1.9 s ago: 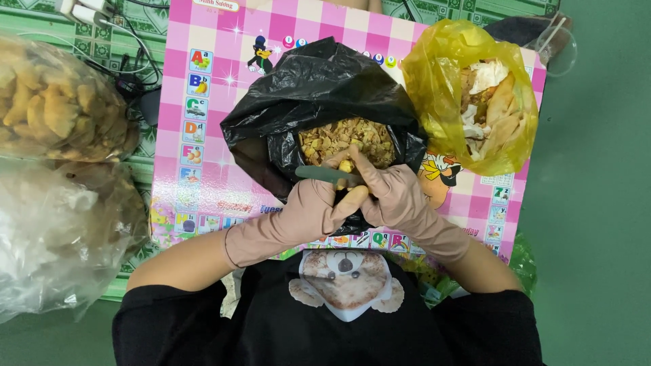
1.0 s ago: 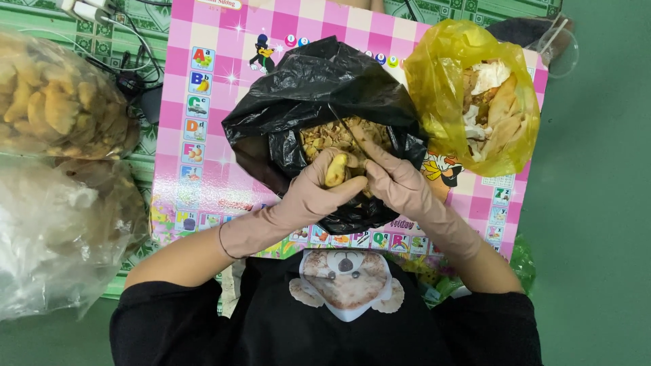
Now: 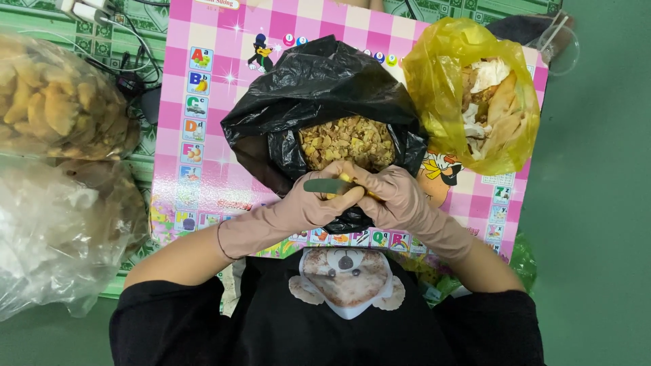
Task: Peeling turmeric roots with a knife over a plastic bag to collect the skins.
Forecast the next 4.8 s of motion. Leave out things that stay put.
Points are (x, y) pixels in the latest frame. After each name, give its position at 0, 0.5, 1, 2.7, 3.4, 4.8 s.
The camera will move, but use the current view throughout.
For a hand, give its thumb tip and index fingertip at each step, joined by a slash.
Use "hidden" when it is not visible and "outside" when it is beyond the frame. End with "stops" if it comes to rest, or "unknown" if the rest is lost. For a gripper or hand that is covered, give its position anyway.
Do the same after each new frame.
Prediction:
knife with orange handle: (351, 188) (349, 185) (351, 180) (365, 162) (361, 190) (357, 198)
turmeric root piece: (339, 185) (338, 186) (338, 185) (339, 157) (344, 172) (344, 179)
left hand: (353, 197)/(358, 186) (359, 195)/(354, 193) (354, 191)/(332, 210) (352, 176)/(352, 132) (349, 194)/(354, 128) (353, 209)/(360, 158)
right hand: (360, 190)/(355, 162) (353, 193)/(348, 157) (354, 189)/(342, 159) (376, 177)/(368, 134) (372, 203)/(359, 158) (369, 209)/(355, 170)

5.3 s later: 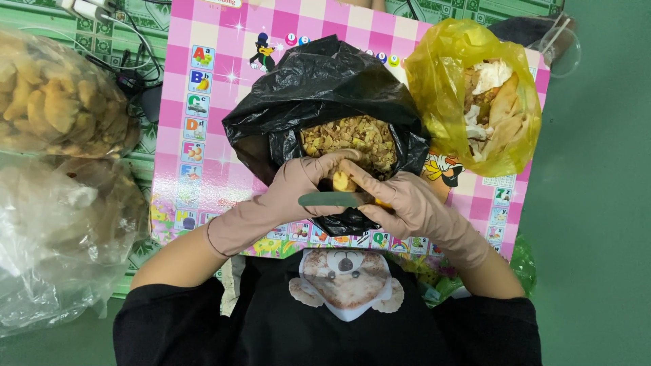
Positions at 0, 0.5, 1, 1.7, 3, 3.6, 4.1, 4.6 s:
knife with orange handle: (354, 199) (349, 192) (355, 169) (358, 193) (343, 188) (344, 183) (343, 168) (368, 166)
turmeric root piece: (342, 181) (339, 173) (336, 165) (340, 168) (339, 184) (338, 184) (336, 174) (334, 164)
left hand: (345, 206)/(354, 158) (345, 198)/(349, 153) (350, 182)/(347, 137) (356, 204)/(350, 138) (355, 202)/(354, 177) (357, 194)/(360, 146) (356, 188)/(352, 163) (343, 180)/(340, 125)
right hand: (364, 210)/(346, 166) (356, 200)/(345, 165) (364, 186)/(353, 153) (367, 205)/(353, 159) (355, 195)/(345, 168) (362, 197)/(348, 168) (366, 164)/(346, 156) (378, 167)/(377, 161)

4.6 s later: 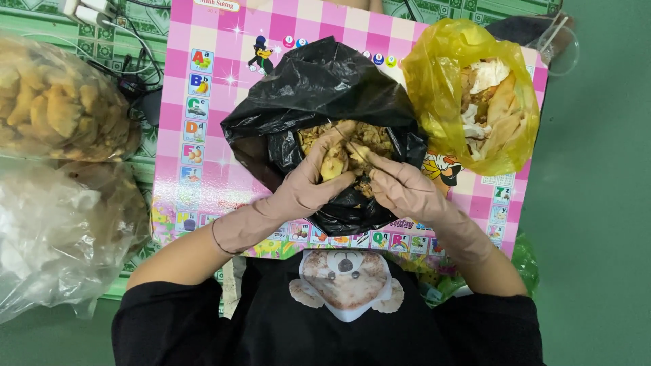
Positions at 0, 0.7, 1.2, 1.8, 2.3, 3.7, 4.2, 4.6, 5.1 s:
knife with orange handle: (368, 165) (348, 199) (355, 178) (347, 194) (352, 192) (351, 194) (353, 193) (349, 190) (351, 173)
turmeric root piece: (334, 164) (342, 181) (341, 182) (340, 174) (343, 173) (346, 174) (346, 175) stops
left hand: (343, 179)/(339, 124) (349, 202)/(361, 159) (348, 192)/(355, 155) (348, 190)/(350, 147) (346, 191)/(349, 150) (351, 187)/(349, 134) (353, 193)/(353, 146) (349, 193)/(346, 146) (359, 191)/(357, 162)
right hand: (378, 166)/(376, 160) (357, 209)/(344, 171) (363, 193)/(352, 162) (355, 207)/(344, 165) (362, 204)/(343, 173) (358, 210)/(363, 157) (353, 212)/(358, 166) (348, 214)/(351, 186) (358, 193)/(354, 159)

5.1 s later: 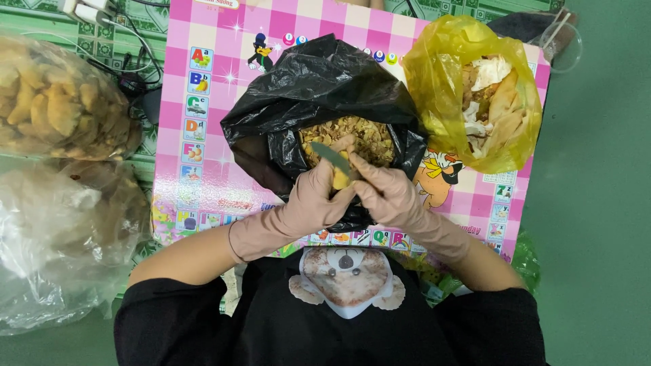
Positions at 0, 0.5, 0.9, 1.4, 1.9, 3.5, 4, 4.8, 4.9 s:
knife with orange handle: (351, 172) (366, 158) (358, 193) (356, 187) (369, 153) (348, 169) (359, 149) (352, 181) (350, 177)
turmeric root piece: (341, 174) (339, 168) (347, 177) (344, 189) (343, 177) (336, 176) (341, 173) (339, 179) (338, 179)
left hand: (359, 190)/(357, 160) (353, 188)/(347, 129) (352, 205)/(353, 144) (354, 208)/(360, 147) (357, 201)/(359, 150) (347, 179)/(350, 174) (363, 198)/(352, 163) (362, 196)/(354, 183) (360, 197)/(356, 188)
right hand: (358, 192)/(354, 157) (370, 178)/(368, 140) (367, 209)/(360, 164) (367, 200)/(356, 168) (378, 180)/(373, 146) (360, 181)/(346, 146) (372, 171)/(367, 130) (365, 194)/(354, 155) (360, 185)/(354, 151)

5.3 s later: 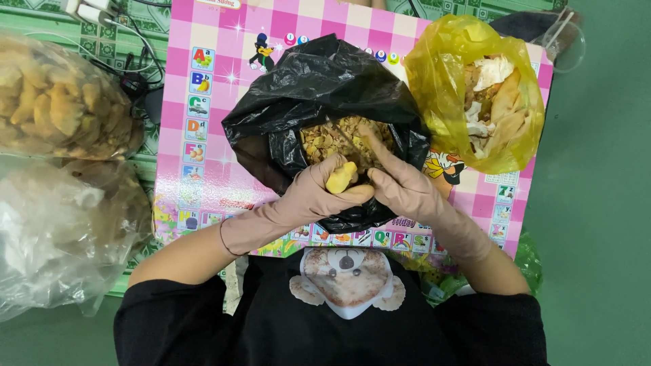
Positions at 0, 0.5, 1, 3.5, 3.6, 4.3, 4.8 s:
knife with orange handle: (360, 156) (359, 184) (363, 168) (330, 166) (337, 163) (362, 165) (362, 165)
right hand: (371, 178)/(362, 136) (359, 200)/(353, 154) (372, 187)/(361, 149) (368, 167)/(355, 162) (380, 160)/(361, 167) (415, 137)/(420, 96) (467, 117)/(522, 8)

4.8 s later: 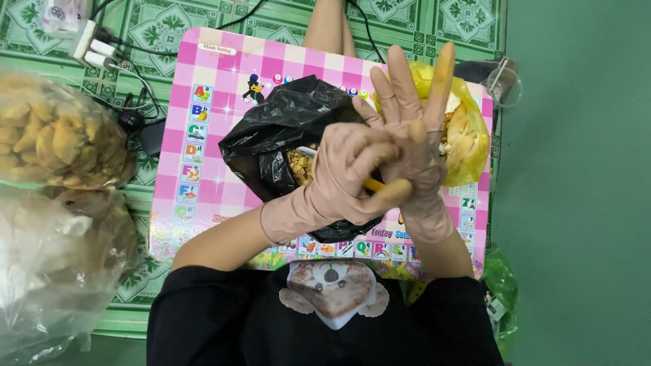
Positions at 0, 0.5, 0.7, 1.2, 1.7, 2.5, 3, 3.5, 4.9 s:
left hand: (406, 181)/(394, 156) (410, 161)/(390, 161) (393, 171)/(389, 165) (417, 186)/(398, 175) (407, 167)/(380, 151) (418, 193)/(389, 191) (420, 198)/(397, 191) (368, 190)/(342, 198) (318, 158)/(358, 67)
right hand: (412, 126)/(448, 50) (541, 103)/(529, 50) (391, 125)/(536, 82) (488, 146)/(452, 57) (544, 162)/(506, 63) (576, 156)/(510, 50) (566, 145)/(515, 49) (453, 94)/(397, 59) (322, 219)/(329, 213)

